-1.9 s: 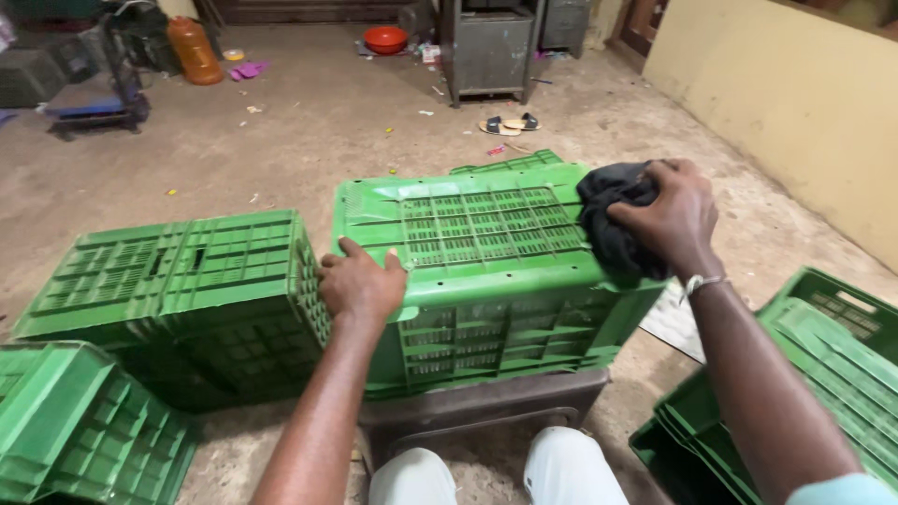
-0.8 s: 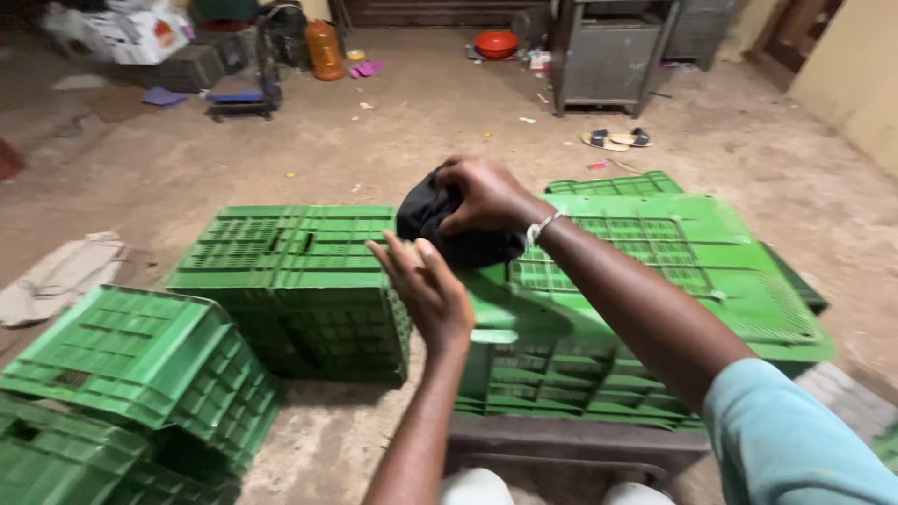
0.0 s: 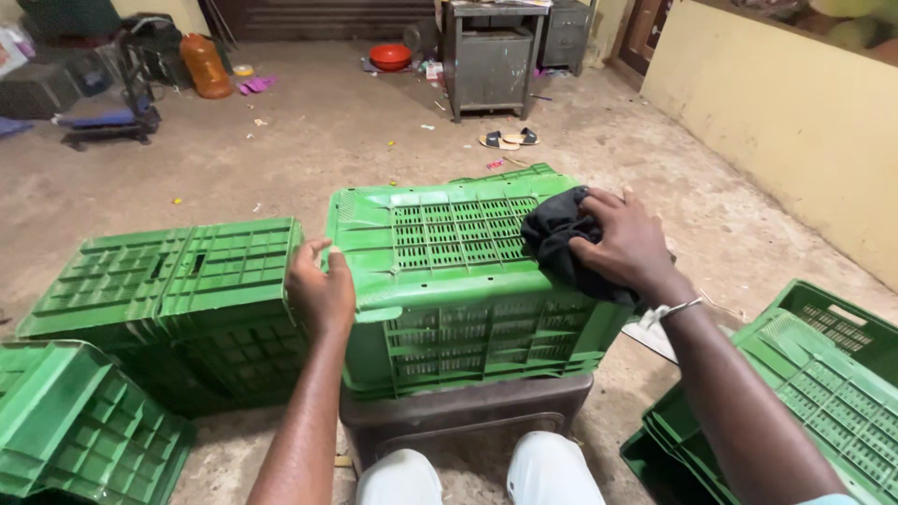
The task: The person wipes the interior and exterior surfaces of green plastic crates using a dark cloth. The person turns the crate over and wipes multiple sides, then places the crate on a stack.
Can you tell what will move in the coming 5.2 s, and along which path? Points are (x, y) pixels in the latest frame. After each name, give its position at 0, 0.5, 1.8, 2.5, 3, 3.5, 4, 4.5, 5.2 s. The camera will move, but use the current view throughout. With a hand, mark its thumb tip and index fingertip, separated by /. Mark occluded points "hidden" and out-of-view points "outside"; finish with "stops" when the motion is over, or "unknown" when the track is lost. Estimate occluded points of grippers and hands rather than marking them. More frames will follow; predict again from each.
green plastic crate: (470, 288) (471, 278) (475, 285) (480, 272) (465, 248) (460, 251) (470, 239) (470, 239) (469, 254)
dark cloth: (572, 245) (573, 230) (576, 224) (553, 131) (541, 103) (506, 111) (462, 264) (609, 133) (610, 169)
left hand: (332, 253)/(326, 244) (337, 253)/(336, 248) (338, 365)/(335, 369) (294, 298)/(288, 321) (280, 188)/(279, 171) (275, 168)/(297, 169) (278, 161)/(291, 183) (288, 160)/(291, 175) (292, 159)/(282, 167)
right hand: (577, 245)/(587, 205) (536, 286)/(581, 227) (559, 250)/(597, 204) (541, 148)/(573, 81) (530, 148)/(563, 91) (497, 165)/(526, 108) (482, 317)/(486, 278) (595, 171)/(631, 131) (599, 198)/(638, 159)

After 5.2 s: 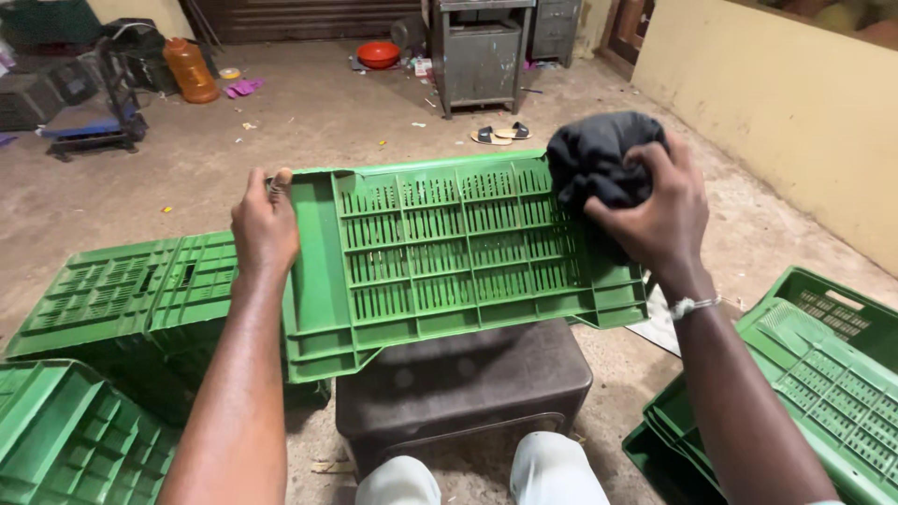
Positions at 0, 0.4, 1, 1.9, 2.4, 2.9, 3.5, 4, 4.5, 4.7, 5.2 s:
green plastic crate: (463, 262) (460, 243) (452, 245) (458, 242) (449, 243) (460, 243) (462, 239) (467, 243) (466, 233) (467, 233) (480, 246)
dark cloth: (603, 175) (613, 198) (606, 211) (508, 280) (652, 284) (476, 295) (470, 292) (442, 308) (442, 301) (322, 322) (337, 138)
left hand: (283, 170)/(273, 178) (291, 155)/(275, 185) (293, 155)/(276, 182) (292, 152)/(275, 179) (295, 153)/(280, 181) (296, 154)/(278, 181) (294, 153)/(277, 176) (306, 155)/(288, 180) (277, 154)/(281, 184) (278, 154)/(285, 179) (277, 166)/(284, 158)
right hand: (593, 205)/(632, 165) (610, 217)/(639, 178) (599, 236)/(635, 196) (534, 345)/(535, 291) (650, 338)/(668, 284) (508, 362)/(503, 304) (497, 350)/(488, 287) (480, 365)/(469, 305) (465, 359)/(458, 305) (350, 391)/(322, 332) (330, 194)/(333, 129)

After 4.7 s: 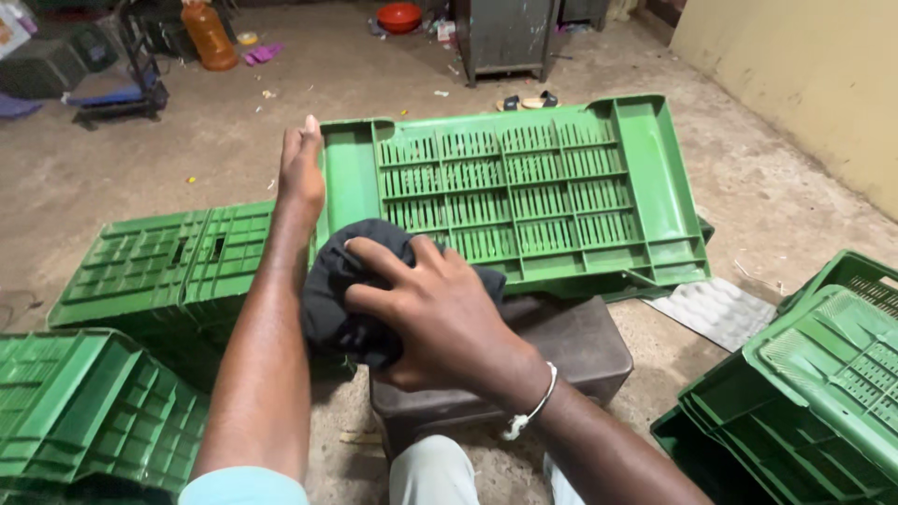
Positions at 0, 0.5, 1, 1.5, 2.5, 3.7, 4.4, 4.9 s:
green plastic crate: (505, 206) (516, 220) (513, 219) (503, 215) (507, 234) (491, 232) (493, 221) (492, 221)
dark cloth: (368, 295) (380, 99) (375, 163) (376, 232) (387, 194) (576, 113) (418, 189) (659, 167)
left hand: (311, 119)/(318, 147) (309, 133)/(314, 125) (304, 142)/(320, 143) (300, 135)/(311, 134) (310, 139)/(314, 153) (299, 136)/(304, 162) (304, 130)/(303, 147) (307, 123)/(308, 144)
right hand: (395, 365)/(368, 304) (372, 160)/(377, 89) (361, 231)/(341, 196) (393, 288)/(367, 242) (429, 244)/(401, 196) (566, 130)/(590, 78) (439, 262)/(429, 197) (645, 203)/(677, 156)

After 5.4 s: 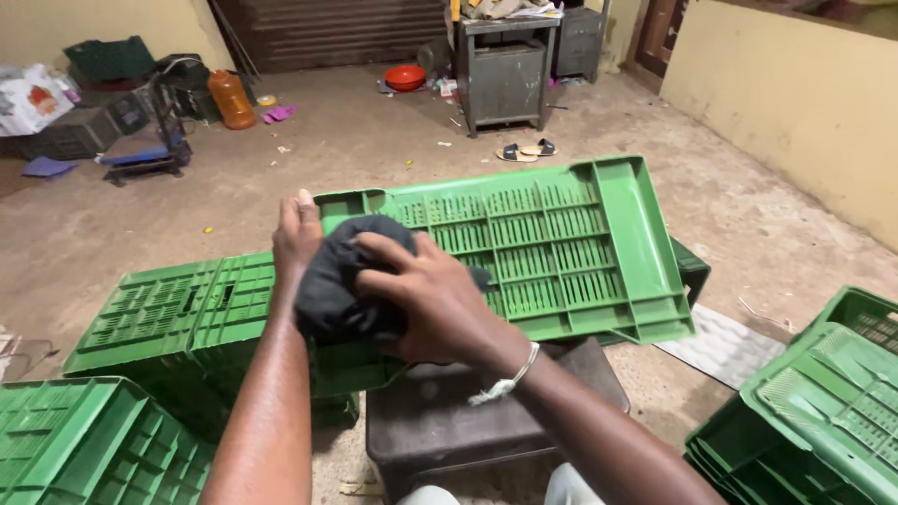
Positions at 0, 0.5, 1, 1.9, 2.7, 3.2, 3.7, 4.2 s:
dark cloth: (358, 283) (594, 263) (388, 314) (460, 266) (610, 208) (366, 229) (561, 182) (435, 191)
right hand: (395, 338)/(371, 291) (605, 316)/(599, 268) (442, 354)/(404, 325) (493, 323)/(472, 284) (624, 243)/(624, 195) (397, 271)/(376, 223) (564, 215)/(568, 168) (444, 241)/(434, 200)

